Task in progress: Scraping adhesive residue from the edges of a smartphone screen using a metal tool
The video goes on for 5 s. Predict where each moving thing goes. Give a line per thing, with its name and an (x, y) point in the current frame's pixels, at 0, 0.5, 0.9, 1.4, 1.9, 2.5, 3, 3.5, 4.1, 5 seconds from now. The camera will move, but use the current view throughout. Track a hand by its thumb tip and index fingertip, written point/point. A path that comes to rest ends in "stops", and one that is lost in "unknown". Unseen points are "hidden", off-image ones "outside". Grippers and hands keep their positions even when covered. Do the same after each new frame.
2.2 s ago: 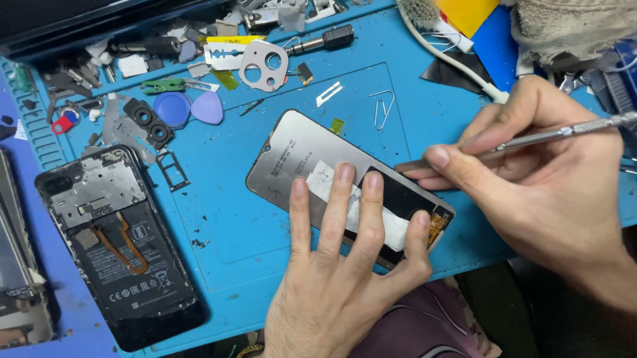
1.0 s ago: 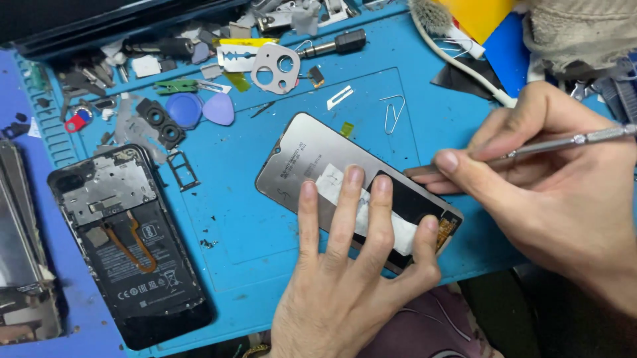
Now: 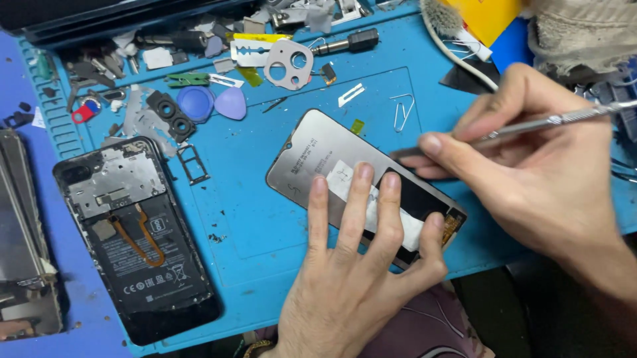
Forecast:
silver-backed smartphone screen panel: (365, 191) (364, 194) (364, 195) (361, 195) (364, 199) (342, 225) (349, 219) (341, 222) (340, 221) (331, 224)
metal scraper tool with flat blade: (518, 128) (509, 125) (507, 131) (486, 119) (485, 113) (449, 139) (435, 137) (422, 137) (442, 141) (389, 131)
left hand: (420, 237)/(435, 222) (421, 234)/(434, 220) (422, 235)/(430, 219) (430, 230)/(424, 219) (417, 235)/(429, 217) (392, 265)/(398, 234) (373, 235)/(365, 218) (365, 228)/(362, 219) (367, 223)/(355, 221) (360, 218)/(343, 225)
right hand: (424, 140)/(483, 146) (418, 138)/(473, 141) (414, 137)/(470, 140) (401, 125)/(454, 127) (395, 128)/(445, 125) (393, 148)/(421, 128) (393, 154)/(413, 132) (377, 162)/(405, 139) (384, 155)/(395, 159) (340, 149)/(368, 128)

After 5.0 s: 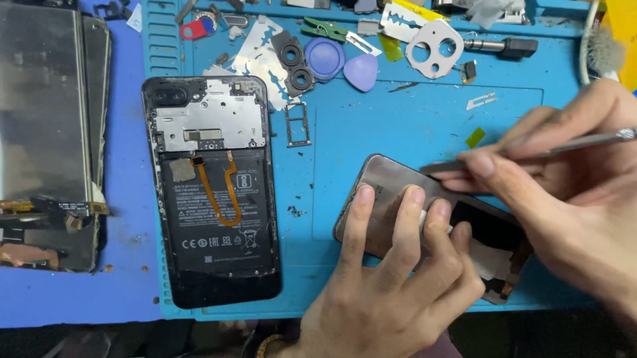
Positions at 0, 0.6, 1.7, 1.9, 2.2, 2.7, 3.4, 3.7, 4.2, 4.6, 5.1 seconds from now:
metal scraper tool with flat blade: (549, 150) (518, 136) (515, 126) (509, 128) (505, 125) (501, 124) (515, 133) (501, 125) (499, 121) (520, 127) (515, 123)
left hand: (467, 232)/(454, 235) (452, 246)/(448, 239) (449, 252)/(452, 238) (445, 258)/(449, 236) (443, 260)/(450, 235) (445, 260)/(449, 238) (450, 256)/(451, 238) stops
right hand: (467, 153)/(522, 141) (449, 145)/(501, 138) (436, 139)/(492, 138) (433, 132)/(487, 128) (437, 134)/(490, 129) (430, 137)/(479, 130) (430, 140)/(480, 139) (425, 138)/(478, 134) (425, 135)/(473, 129) (430, 135)/(483, 130) (429, 135)/(480, 129)

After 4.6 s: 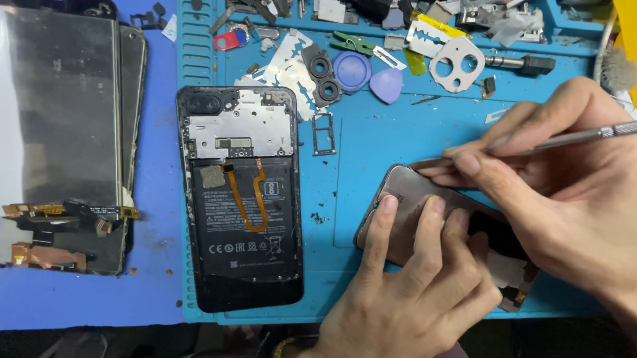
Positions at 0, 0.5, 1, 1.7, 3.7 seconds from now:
silver-backed smartphone screen panel: (449, 238) (447, 236) (451, 239) (485, 244) (436, 334)
metal scraper tool with flat blade: (541, 144) (537, 141) (547, 148) outside (543, 319)
left hand: (471, 263)/(472, 244) (470, 264)/(472, 243) (474, 259)/(474, 248) (581, 282)/(592, 258) (457, 322)/(476, 288)
right hand: (452, 149)/(505, 146) (451, 149)/(502, 145) (457, 153)/(508, 152) outside/(623, 218) outside/(541, 307)

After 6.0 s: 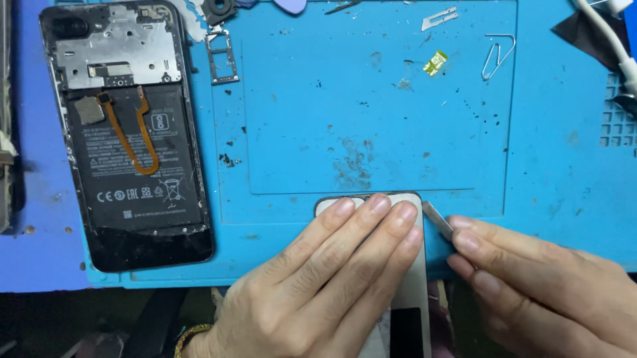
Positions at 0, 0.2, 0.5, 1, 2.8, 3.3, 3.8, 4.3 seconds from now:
silver-backed smartphone screen panel: (370, 293) (369, 295) (369, 300) (382, 297) (346, 269) (353, 274) (357, 283) (363, 283)
metal scraper tool with flat blade: hidden (486, 277) (485, 291) (556, 296) (540, 254) (536, 263) (513, 260) (518, 266)
left hand: (389, 276)/(418, 229) (387, 281)/(419, 230) (388, 282)/(418, 236) (403, 297)/(424, 261) (391, 279)/(401, 241) (394, 288)/(405, 248) (390, 282)/(398, 263) (394, 286)/(401, 266)

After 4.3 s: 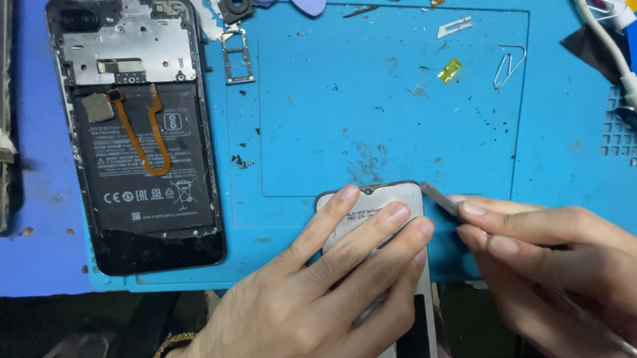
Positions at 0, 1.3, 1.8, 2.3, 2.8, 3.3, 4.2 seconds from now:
silver-backed smartphone screen panel: (378, 284) (385, 284) (387, 285) (391, 286) (386, 291) stops
metal scraper tool with flat blade: (527, 268) hidden hidden (563, 251) (557, 249) (557, 242) (569, 248)
left hand: (411, 288)/(416, 268) (415, 285)/(429, 266) (418, 285)/(430, 269) (421, 289)/(432, 270) (416, 299)/(430, 272) stops

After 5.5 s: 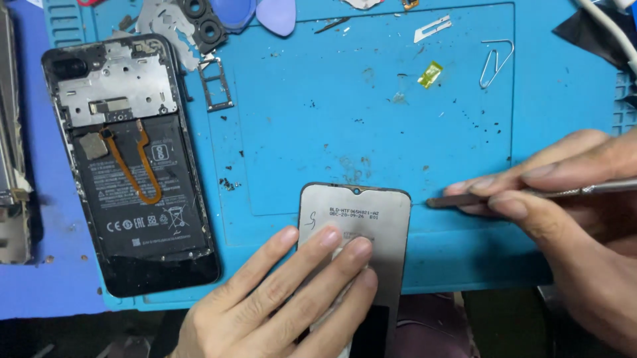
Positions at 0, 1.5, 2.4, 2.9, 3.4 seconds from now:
silver-backed smartphone screen panel: (348, 286) (334, 287) (328, 295) (331, 294) (334, 287)
metal scraper tool with flat blade: (572, 191) (557, 175) (556, 165) (565, 167) (537, 165)
left hand: (361, 305)/(376, 282) (354, 293)/(387, 252) (335, 307)/(373, 259) (343, 310)/(379, 258) (349, 291)/(387, 256)
right hand: (481, 205)/(525, 214) (467, 174)/(476, 185) (462, 159)/(466, 170) (467, 166)/(468, 179) (456, 170)/(498, 159)

